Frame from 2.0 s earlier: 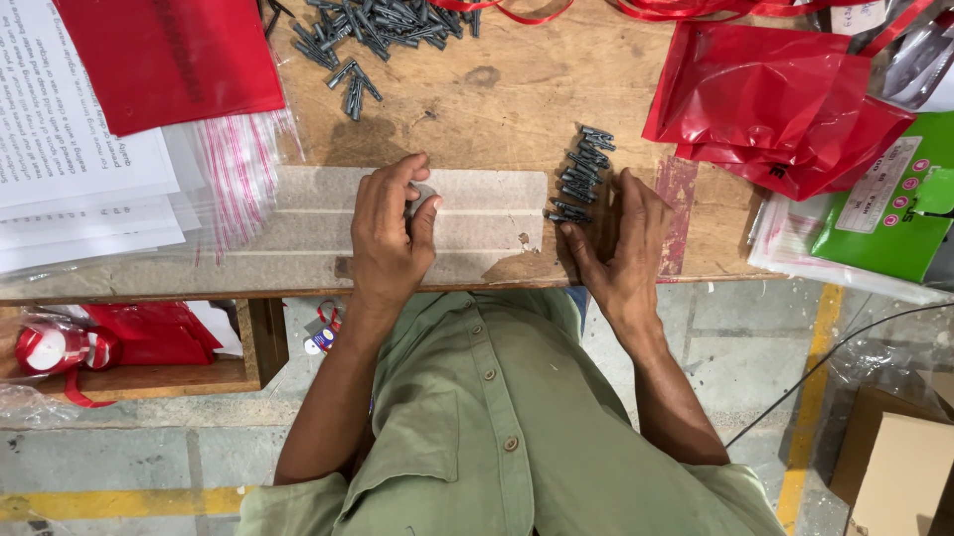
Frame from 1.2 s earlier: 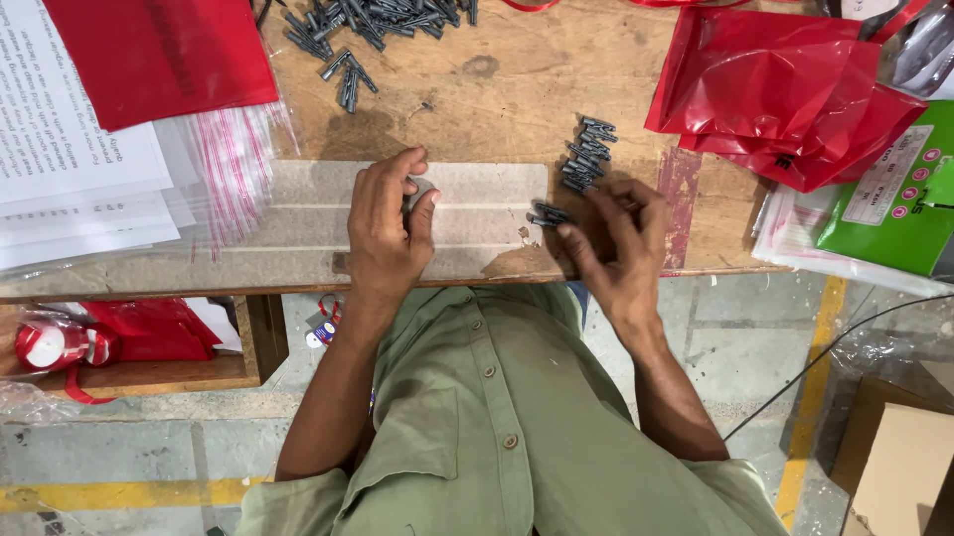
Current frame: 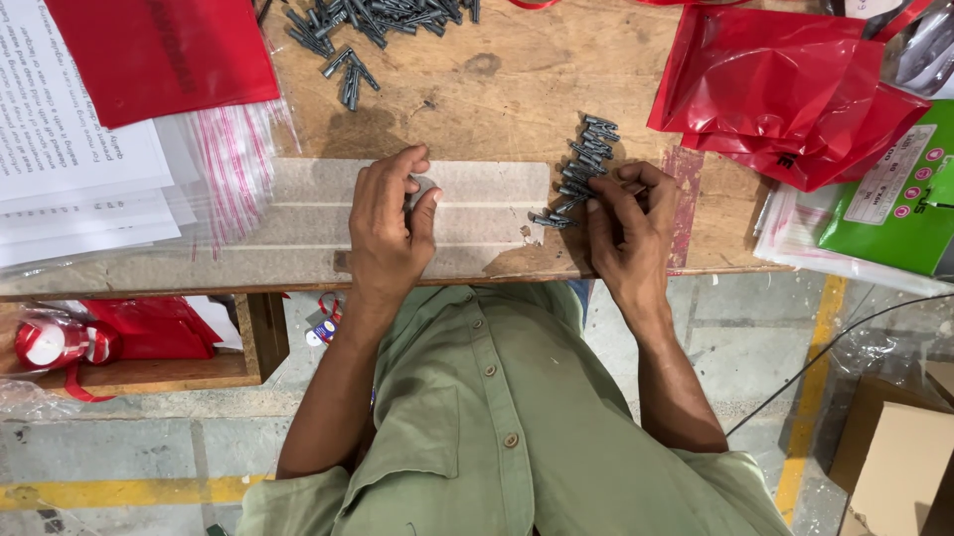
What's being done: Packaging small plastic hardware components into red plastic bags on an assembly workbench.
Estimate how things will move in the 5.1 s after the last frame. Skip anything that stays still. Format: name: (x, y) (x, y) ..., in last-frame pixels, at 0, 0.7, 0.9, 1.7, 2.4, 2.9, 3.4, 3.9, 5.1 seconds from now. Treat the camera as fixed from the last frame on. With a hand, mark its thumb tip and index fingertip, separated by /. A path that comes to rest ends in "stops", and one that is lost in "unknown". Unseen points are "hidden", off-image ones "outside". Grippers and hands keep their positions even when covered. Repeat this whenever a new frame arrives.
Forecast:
left hand: (436, 191)/(422, 149) (484, 215)/(484, 189) (536, 248)/(542, 206) (547, 247)/(548, 205) (548, 246)/(551, 208) (550, 246)/(565, 198) (554, 249)/(562, 198) stops
right hand: (594, 205)/(597, 183) (584, 212)/(585, 191) (577, 222)/(581, 202) (596, 232)/(580, 208) (580, 211)/(584, 181) (586, 203)/(593, 178) (590, 186)/(601, 158) (590, 185)/(605, 156) (585, 193)/(601, 165)

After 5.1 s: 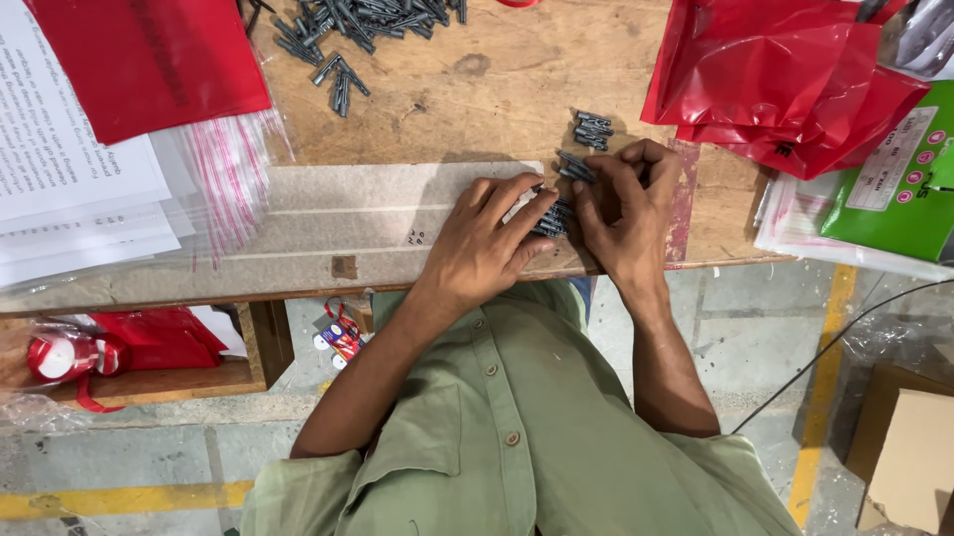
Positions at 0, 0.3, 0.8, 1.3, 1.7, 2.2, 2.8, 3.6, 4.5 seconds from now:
bunch of grey wall plugs: (568, 182) (560, 193) (561, 194) (564, 195) (546, 171) (546, 157) (545, 138) (588, 194) (588, 194)
red plastic bag: (153, 57) (153, 57) (153, 57) (153, 57) (153, 57) (153, 57) (122, 42) (359, 223) (435, 240)
left hand: (549, 247)/(551, 194) (548, 248)/(550, 190) (549, 246)/(552, 193) (553, 248)/(555, 193) (546, 207)/(539, 143) (265, 66)/(205, 32) (210, 41)/(191, 40) (435, 258)/(419, 250) (474, 327)/(370, 153)
right hand: (580, 191)/(596, 162) (572, 203)/(583, 175) (603, 176)/(615, 144) (610, 171)/(619, 152) (530, 237)/(553, 131) (546, 168)/(542, 140) (533, 165)/(528, 132) (447, 208)/(440, 208) (495, 206)/(490, 201)

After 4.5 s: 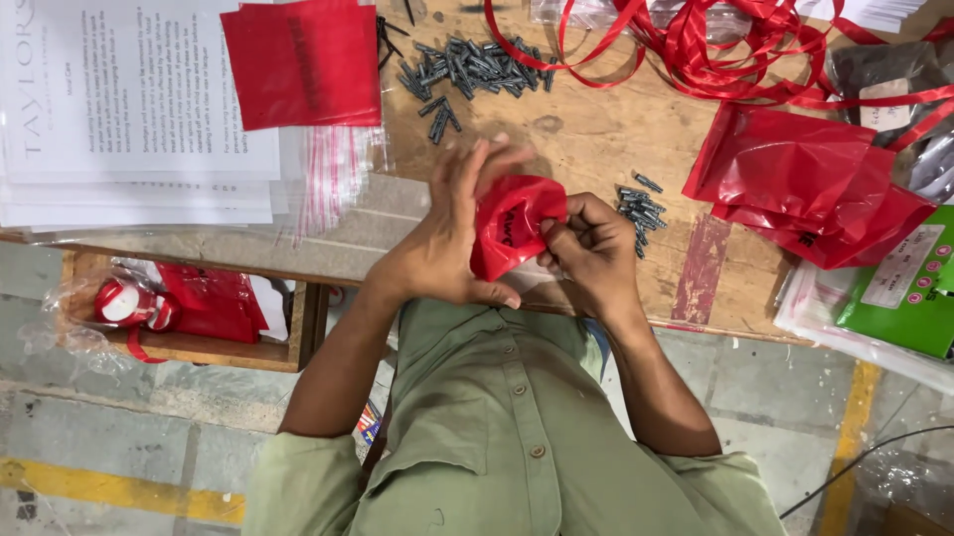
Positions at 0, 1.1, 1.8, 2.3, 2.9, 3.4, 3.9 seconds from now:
bunch of grey wall plugs: (639, 213) hidden (686, 186) (648, 187) (653, 169) (658, 150) (629, 166)
red plastic bag: (514, 223) (518, 216) (526, 216) (506, 206) (497, 212) (544, 205) (549, 194)
left hand: (521, 315)/(482, 143) (547, 260)/(512, 162) (549, 260)/(521, 165) (517, 248)/(476, 154) (518, 249)/(462, 165) (551, 241)/(503, 162) (565, 229)/(515, 138)
right hand: (548, 224)/(544, 219) (611, 184)/(607, 163) (700, 146)/(688, 144) (691, 139)/(648, 160) (556, 167)/(564, 153) (698, 108)/(667, 113) (664, 110)/(634, 127)

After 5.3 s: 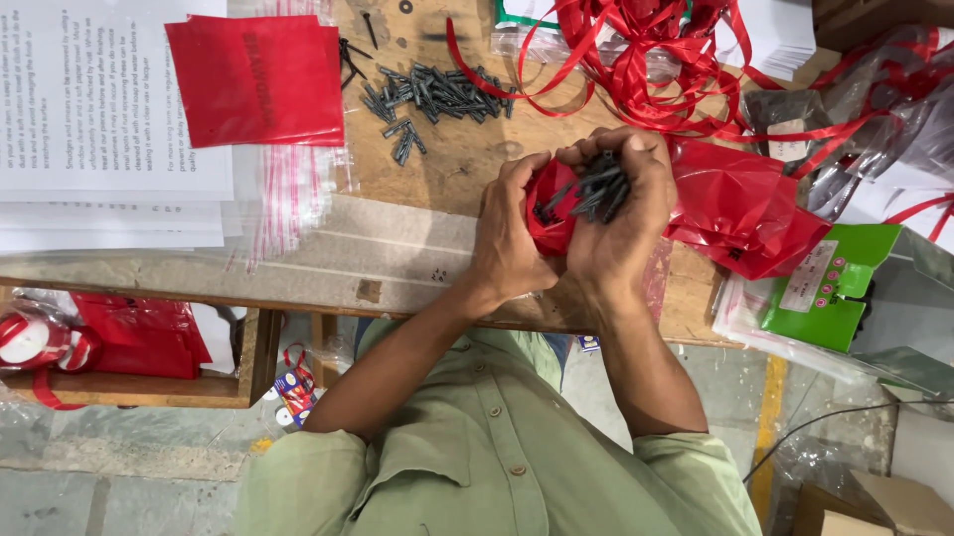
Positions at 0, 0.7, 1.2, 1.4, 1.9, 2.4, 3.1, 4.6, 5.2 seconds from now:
bunch of grey wall plugs: (599, 188) (550, 203) (567, 218) (583, 210) hidden hidden hidden hidden hidden
red plastic bag: (552, 205) (561, 203) (568, 210) (573, 204) (631, 182) (705, 184) stops
left hand: (576, 240)/(538, 151) (576, 234)/(540, 154) (595, 295)/(573, 183) (588, 249)/(564, 222) (663, 235)/(643, 226) (593, 243)/(598, 207) (474, 263)/(474, 246) (492, 259)/(483, 214) (490, 252)/(470, 206)
right hand: (640, 145)/(613, 140) (687, 171)/(651, 119) (611, 187)/(608, 172) (622, 186)/(622, 168) (576, 256)/(682, 201) (694, 217)/(821, 231) (537, 195)/(538, 170) (535, 248)/(540, 232) (527, 231)/(537, 215)

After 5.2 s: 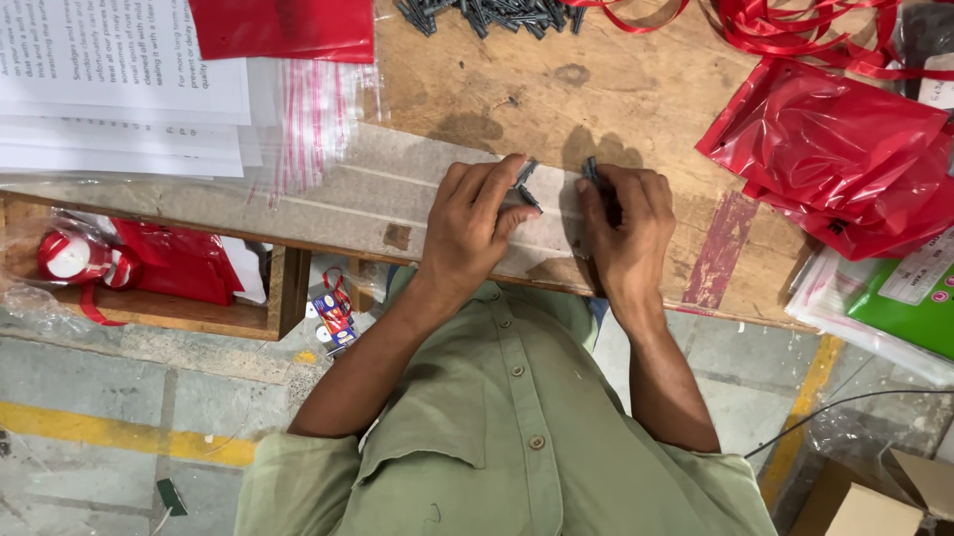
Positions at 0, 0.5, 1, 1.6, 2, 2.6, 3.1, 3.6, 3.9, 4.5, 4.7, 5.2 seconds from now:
small group of grey wall plugs: (555, 182) (548, 193) (544, 197) (619, 165) (607, 172) (585, 185) (562, 198) stops
small group of grey wall plugs: hidden hidden hidden hidden hidden (576, 81) (512, 139) (512, 139) (520, 144) stops
left hand: (537, 210)/(520, 155) (525, 199)/(527, 167) (507, 188)/(503, 155) (491, 184)/(483, 154) (464, 138)/(464, 116) (464, 144)/(464, 120) (466, 147)/(466, 126) (465, 148)/(466, 129) (489, 155)/(490, 108) (514, 173)/(514, 103) (522, 187)/(516, 102) (518, 172)/(511, 100)
right hand: (584, 188)/(599, 169) (536, 225)/(575, 161) (537, 222)/(594, 143) (547, 264)/(591, 163) (565, 146)/(590, 87) (569, 116)/(563, 99) (564, 53)/(555, 11) (583, 85)/(583, 74) (557, 170)/(553, 152) (568, 166)/(566, 97) (554, 163)/(541, 97) (555, 166)/(545, 86)

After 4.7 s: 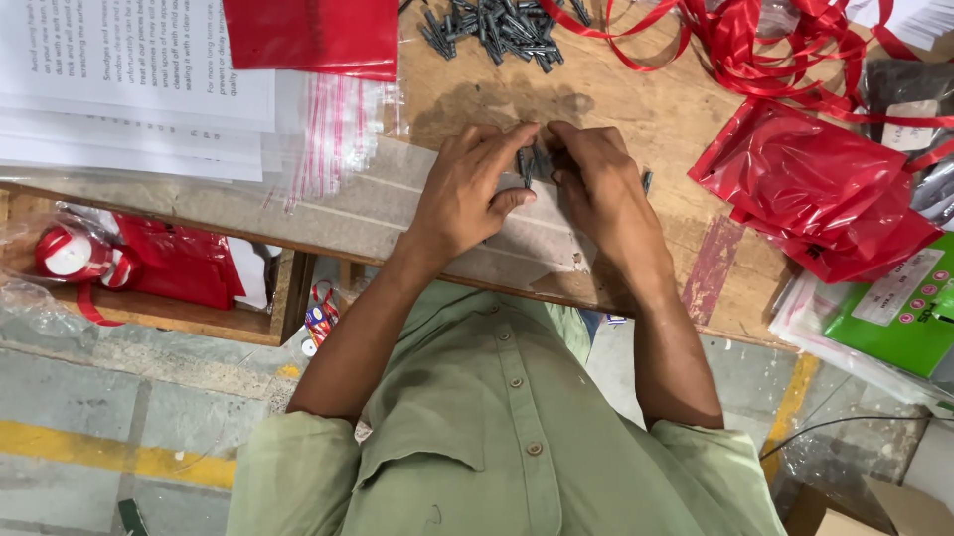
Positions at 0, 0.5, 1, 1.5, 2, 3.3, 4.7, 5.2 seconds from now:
small group of grey wall plugs: (534, 164) (537, 162) (590, 177) (638, 190) hidden (645, 201) stops
small group of grey wall plugs: hidden hidden hidden hidden hidden (551, 144) (534, 190) (525, 196)
left hand: (532, 201)/(533, 122) (530, 187)/(529, 120) (483, 129)/(483, 100) (481, 131)/(478, 100) (477, 134)/(472, 103) (484, 145)/(479, 111) (517, 216)/(519, 149) (507, 206)/(517, 146)
right hand: (564, 181)/(556, 119) (565, 183)/(561, 109) (495, 206)/(524, 132) (512, 249)/(585, 159) (587, 209)/(614, 154) (568, 174)/(573, 133) (564, 202)/(552, 179) (545, 210)/(548, 147)

